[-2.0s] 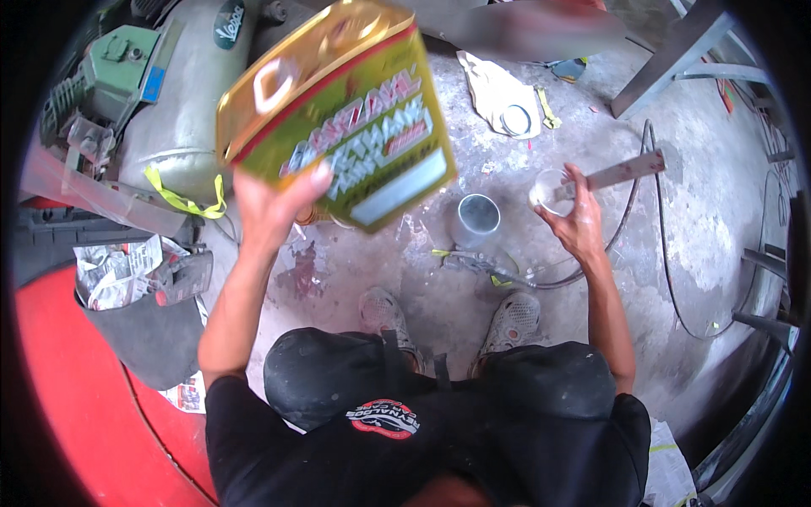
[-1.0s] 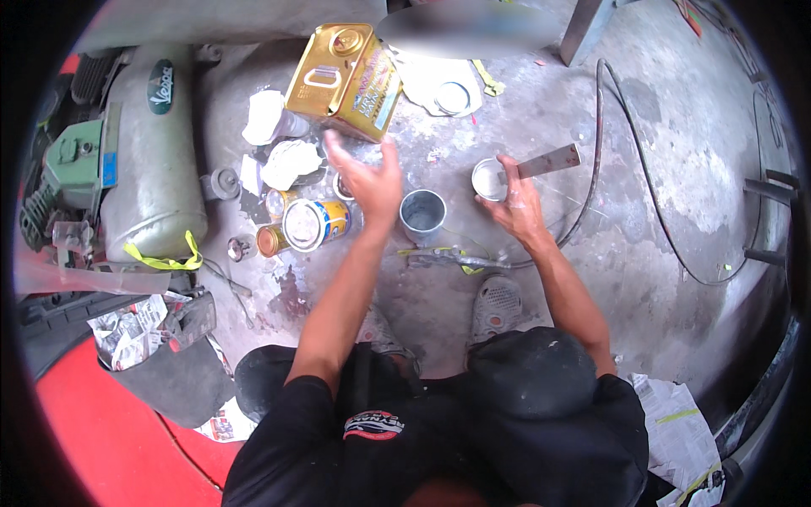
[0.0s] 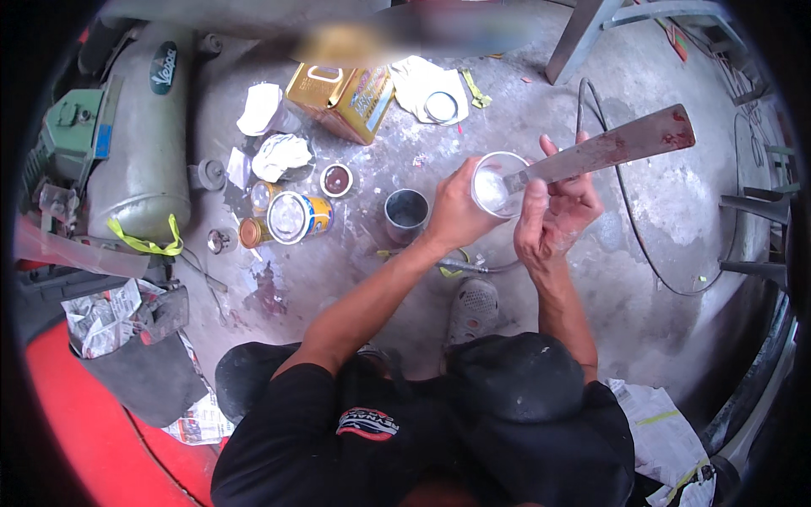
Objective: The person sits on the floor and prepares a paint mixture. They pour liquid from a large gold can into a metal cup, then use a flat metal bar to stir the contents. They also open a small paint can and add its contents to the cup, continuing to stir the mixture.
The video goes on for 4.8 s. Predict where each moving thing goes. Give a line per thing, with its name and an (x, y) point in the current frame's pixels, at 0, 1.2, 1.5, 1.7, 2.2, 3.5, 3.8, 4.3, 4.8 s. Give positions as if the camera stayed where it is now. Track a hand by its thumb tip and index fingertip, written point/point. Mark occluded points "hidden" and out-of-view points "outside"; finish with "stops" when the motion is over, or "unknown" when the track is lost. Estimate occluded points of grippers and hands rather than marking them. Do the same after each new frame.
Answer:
clear plastic mixing cup: (499, 185) (508, 202) stops
flat metal stirring bar: (599, 152) (582, 225) (579, 215) (588, 209) (580, 202) (586, 199) (584, 196) (588, 201) (594, 200)
left hand: (515, 208)/(496, 163) (513, 220)/(499, 173) (514, 221)/(501, 176) (516, 225)/(502, 178) (518, 227)/(504, 182) stops
right hand: (515, 185)/(566, 174) (521, 210)/(524, 197) (508, 212)/(511, 206) (520, 202)/(524, 197) (513, 207)/(514, 203) (517, 193)/(521, 190) (515, 196)/(519, 194) (517, 196)/(520, 193) (523, 195)/(526, 192)

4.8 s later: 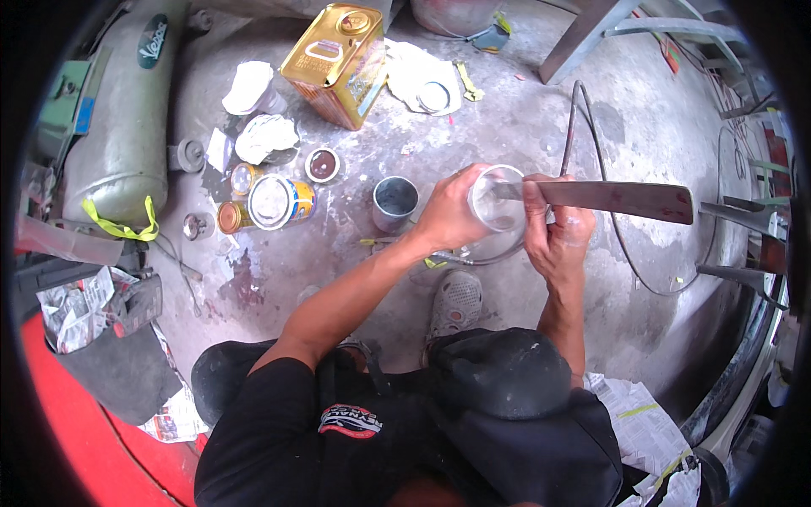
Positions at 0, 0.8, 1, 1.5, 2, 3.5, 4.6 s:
flat metal stirring bar: (593, 196) (586, 197) (589, 187) (591, 179) (602, 191) (595, 202) (602, 194)
right hand: (524, 187)/(527, 185) (515, 189)/(517, 186) (522, 185)/(523, 182) (523, 185)/(524, 182) (531, 187)/(531, 187) (524, 194)/(525, 192) (630, 189)/(608, 181)

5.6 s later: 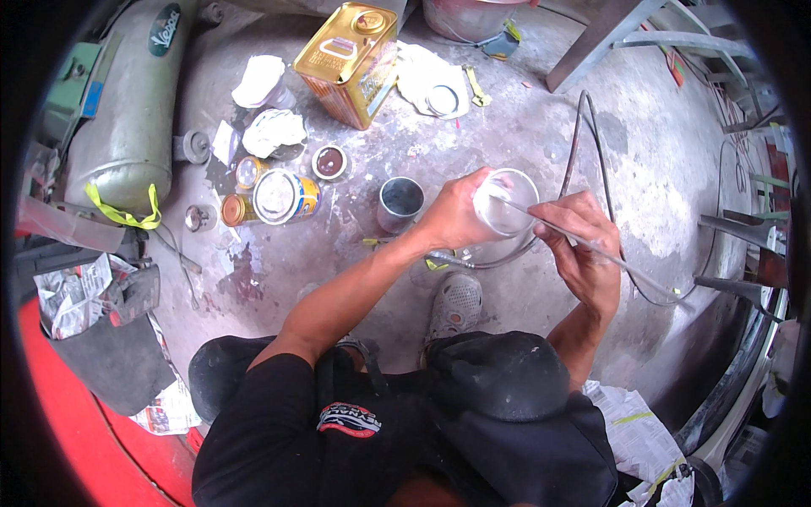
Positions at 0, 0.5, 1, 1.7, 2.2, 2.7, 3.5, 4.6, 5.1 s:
flat metal stirring bar: (593, 248) (606, 206) (601, 210) (610, 212) (605, 217) (598, 203) (596, 217) (601, 203) (602, 211)
right hand: (534, 227)/(535, 211) (531, 206)/(533, 200) (525, 203)/(529, 200) (533, 198)/(535, 197) (534, 198)/(539, 198) (527, 204)/(531, 202) (525, 200)/(529, 198) (537, 198)/(537, 201) (537, 197)/(537, 199)

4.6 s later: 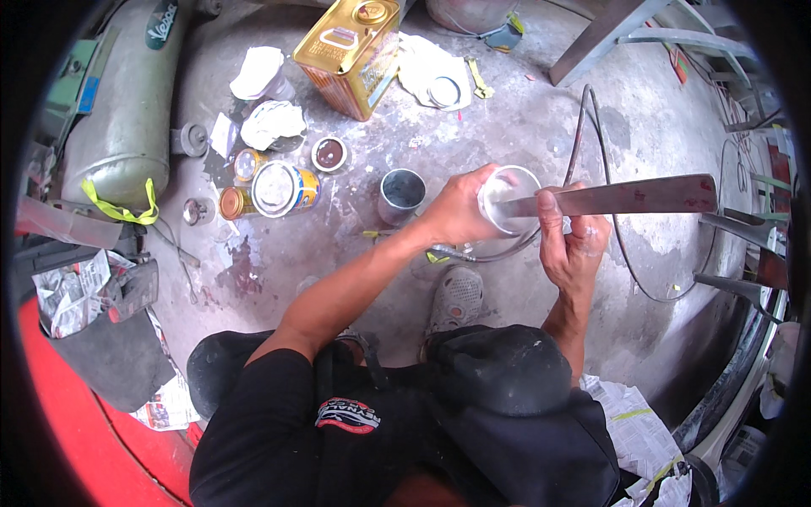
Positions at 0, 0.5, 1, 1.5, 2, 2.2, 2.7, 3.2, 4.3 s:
flat metal stirring bar: (607, 199) (608, 207) (609, 207) (606, 196) (607, 210) (627, 222) (595, 246) (606, 211) (613, 216)
right hand: (542, 193)/(542, 196) (541, 191)/(542, 193) (539, 193)/(539, 194) (539, 193)/(539, 194) (537, 197)/(539, 197) (585, 199)/(575, 197) (528, 216)/(533, 207) (527, 207)/(531, 202) (539, 197)/(542, 194)

